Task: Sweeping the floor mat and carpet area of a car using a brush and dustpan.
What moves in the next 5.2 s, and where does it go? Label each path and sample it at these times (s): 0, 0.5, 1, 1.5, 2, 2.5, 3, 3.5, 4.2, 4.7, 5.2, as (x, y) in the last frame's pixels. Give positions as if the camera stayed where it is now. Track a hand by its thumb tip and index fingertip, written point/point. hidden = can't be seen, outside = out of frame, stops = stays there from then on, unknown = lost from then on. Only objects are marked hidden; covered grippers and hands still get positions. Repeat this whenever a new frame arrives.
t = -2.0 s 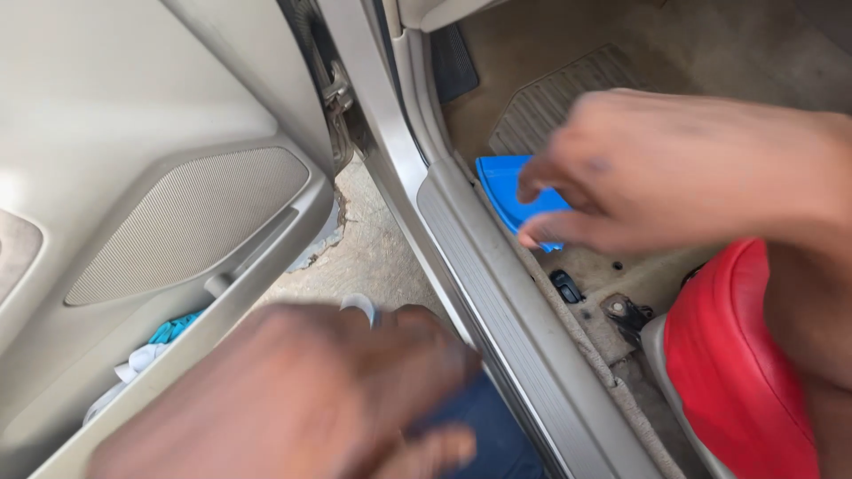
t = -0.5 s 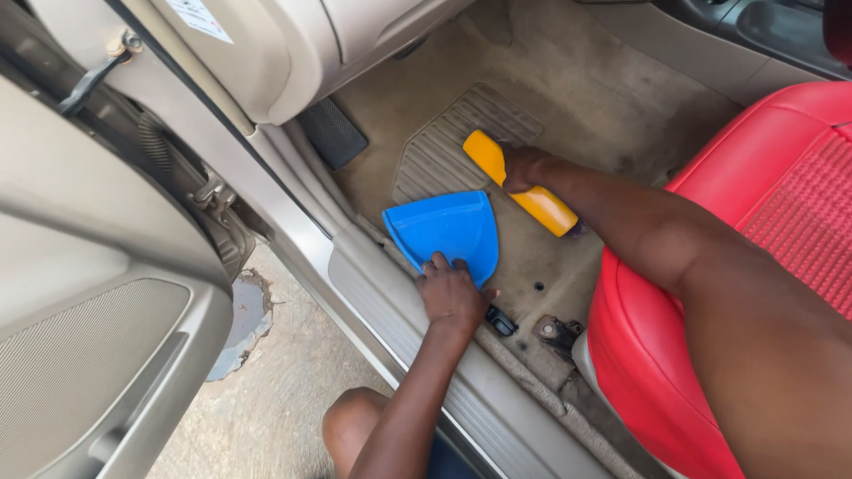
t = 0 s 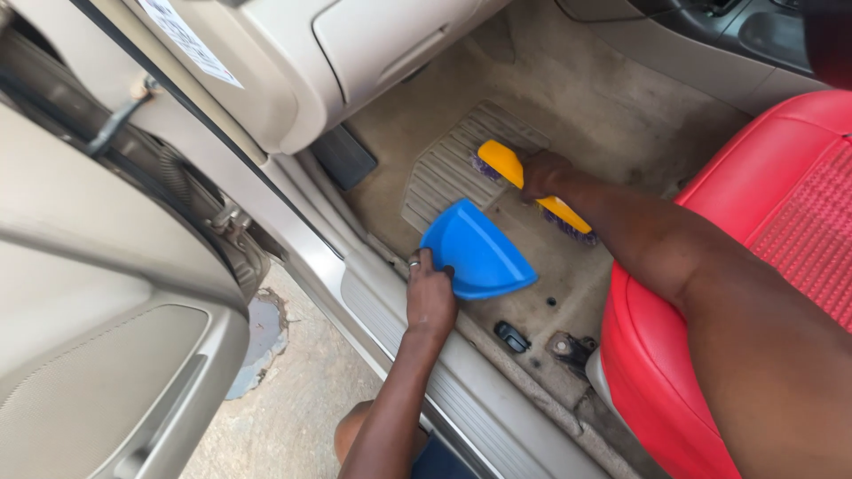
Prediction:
blue plastic dustpan: (475, 254) (477, 254) (468, 250) (463, 249) (458, 249) (447, 253) (447, 250) (445, 245) stops
yellow hand brush with purple bristles: (535, 189) (546, 151) (575, 112) (586, 140) (566, 174) (558, 188) (524, 172) (531, 166) (484, 145) (518, 172) (537, 191)
left hand: (447, 285)/(451, 274) (443, 268)/(416, 236) (429, 259)/(412, 229) (419, 253)/(404, 226) (418, 254)/(396, 230) (408, 256)/(395, 243) (410, 255)/(395, 249) (407, 252)/(392, 247) stops
right hand: (522, 201)/(517, 156) (535, 162)/(536, 127) (575, 137)/(574, 96) (575, 157)/(580, 129) (555, 164)/(556, 143) (546, 187)/(540, 166) (527, 182)/(517, 161) (527, 173)/(524, 158) (492, 165)/(489, 150) (519, 186)/(522, 170) (530, 200)/(534, 174)

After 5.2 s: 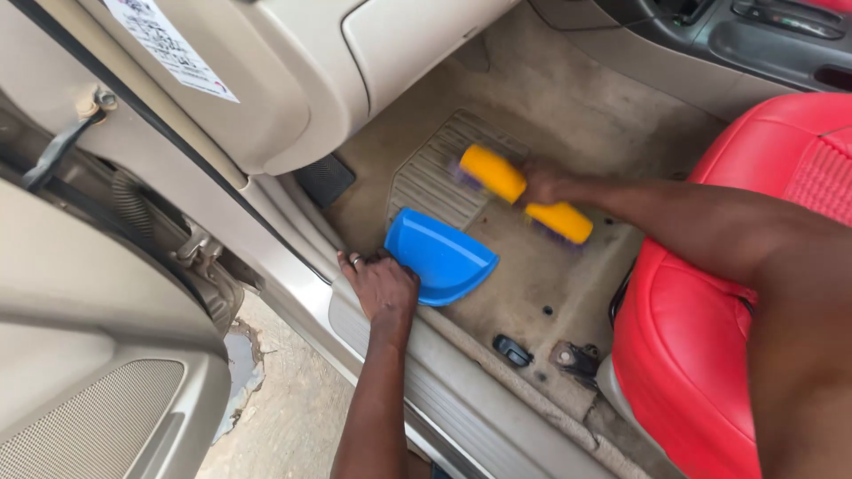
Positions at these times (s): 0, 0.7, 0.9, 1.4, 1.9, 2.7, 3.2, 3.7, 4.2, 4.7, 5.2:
yellow hand brush with purple bristles: (524, 197) (501, 85) (482, 112) (503, 120) (557, 177) (490, 130) (451, 119) (524, 170) (546, 197) (541, 202) (533, 168)
right hand: (519, 206)/(521, 179) (484, 96)/(485, 89) (472, 115)/(476, 108) (500, 131)/(481, 96) (534, 173)/(523, 155) (478, 134)/(474, 127) (458, 136)/(433, 129) (526, 173)/(499, 167) (542, 201)/(539, 175) (528, 216)/(532, 189) (510, 195)/(520, 180)

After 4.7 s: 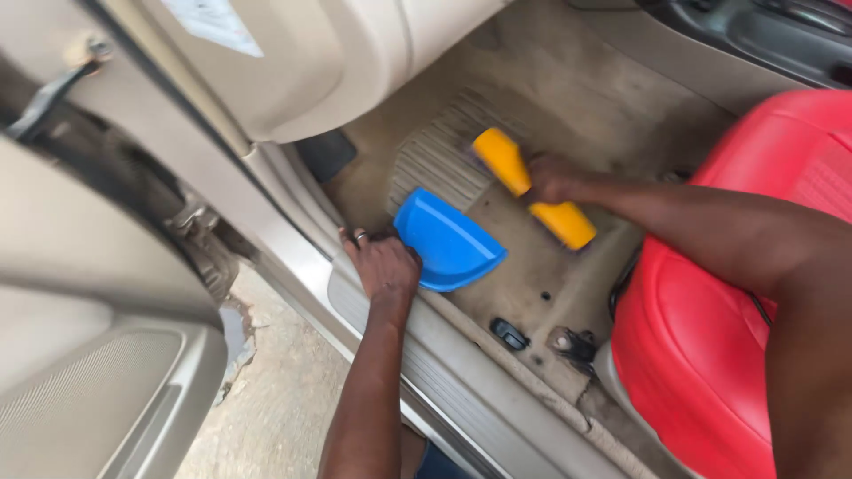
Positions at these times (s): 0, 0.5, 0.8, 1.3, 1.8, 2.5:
blue plastic dustpan: (446, 241) (445, 242) (439, 242) (433, 234) (435, 235) (471, 221)
yellow hand brush with purple bristles: (534, 189) (527, 154) (483, 212) (525, 98) (578, 82) (520, 155)
left hand: (401, 244)/(386, 246) (399, 245)/(387, 248) (396, 243)/(385, 243) (383, 232)/(379, 235) (380, 223)/(382, 213) (430, 227)/(425, 184)
right hand: (520, 202)/(525, 175) (503, 181)/(514, 165) (481, 215)/(481, 192) (543, 121)/(545, 86) (569, 101)/(584, 60) (512, 158)/(522, 133)

